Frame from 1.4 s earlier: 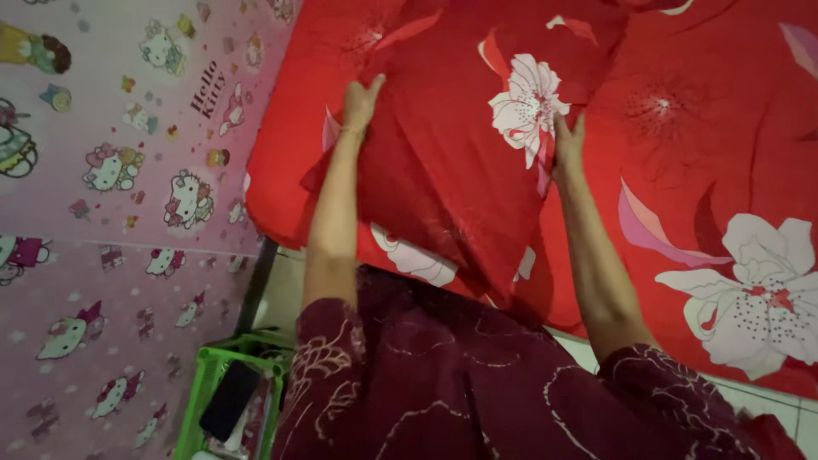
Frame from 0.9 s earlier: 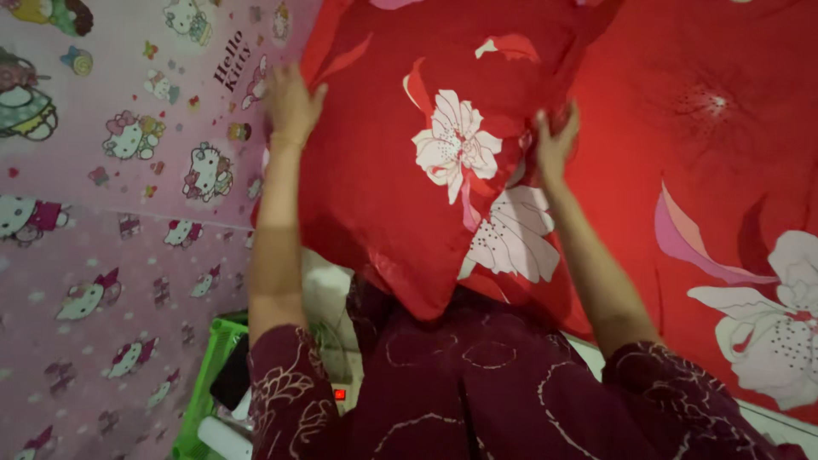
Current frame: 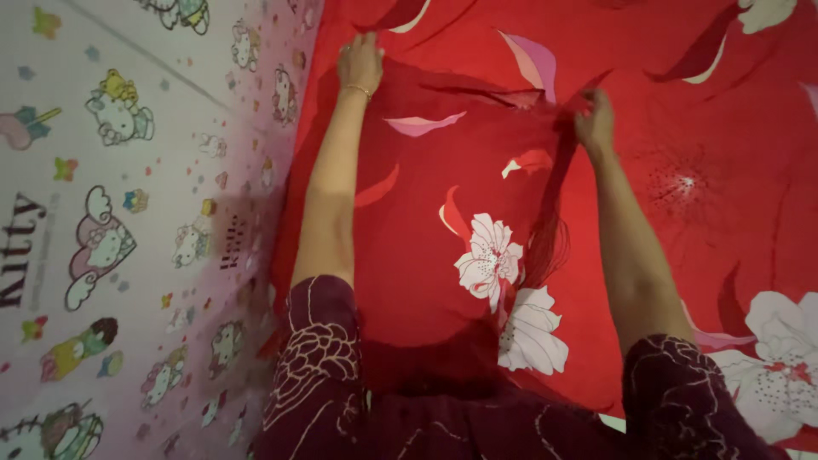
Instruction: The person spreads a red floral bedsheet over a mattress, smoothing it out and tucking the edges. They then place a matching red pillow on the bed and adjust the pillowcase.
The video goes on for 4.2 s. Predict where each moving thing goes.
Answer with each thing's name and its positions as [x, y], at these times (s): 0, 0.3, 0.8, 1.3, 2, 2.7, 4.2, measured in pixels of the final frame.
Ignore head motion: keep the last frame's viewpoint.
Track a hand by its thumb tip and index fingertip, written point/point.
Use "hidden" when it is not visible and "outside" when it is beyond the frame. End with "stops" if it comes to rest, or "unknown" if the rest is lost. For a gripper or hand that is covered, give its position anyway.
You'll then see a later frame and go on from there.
red floral pillow: [441, 217] [446, 216] [442, 218] [440, 201] [408, 182] [413, 296] [413, 283]
left hand: [380, 50]/[373, 39] [391, 74]/[394, 64] [409, 86]/[403, 71] [376, 81]/[357, 77] [272, 213]/[251, 199] [320, 313]/[304, 309] [320, 291]/[305, 277]
right hand: [575, 104]/[581, 87] [548, 114]/[559, 98] [546, 119]/[557, 113] [558, 126]/[547, 128] [548, 234]/[571, 211] [493, 346]/[498, 338] [469, 345]/[474, 323]

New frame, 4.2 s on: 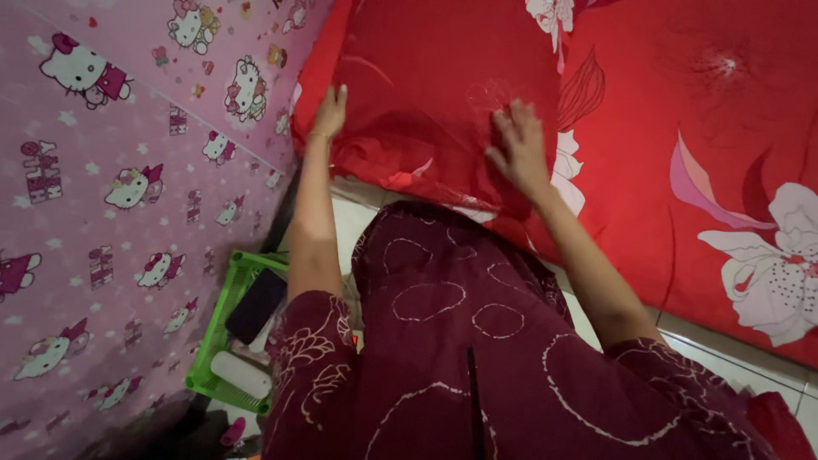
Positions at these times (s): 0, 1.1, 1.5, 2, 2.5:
red floral pillow: [445, 77] [448, 44] [450, 45] [446, 38] [415, 31]
left hand: [348, 78]/[335, 75] [311, 71]/[345, 59] [325, 78]/[340, 95] [322, 59]/[318, 77] [296, 52]/[302, 61]
right hand: [487, 153]/[500, 110] [556, 118]/[524, 104] [561, 136]/[514, 160] [559, 95]/[546, 120] [495, 11]/[515, 5]

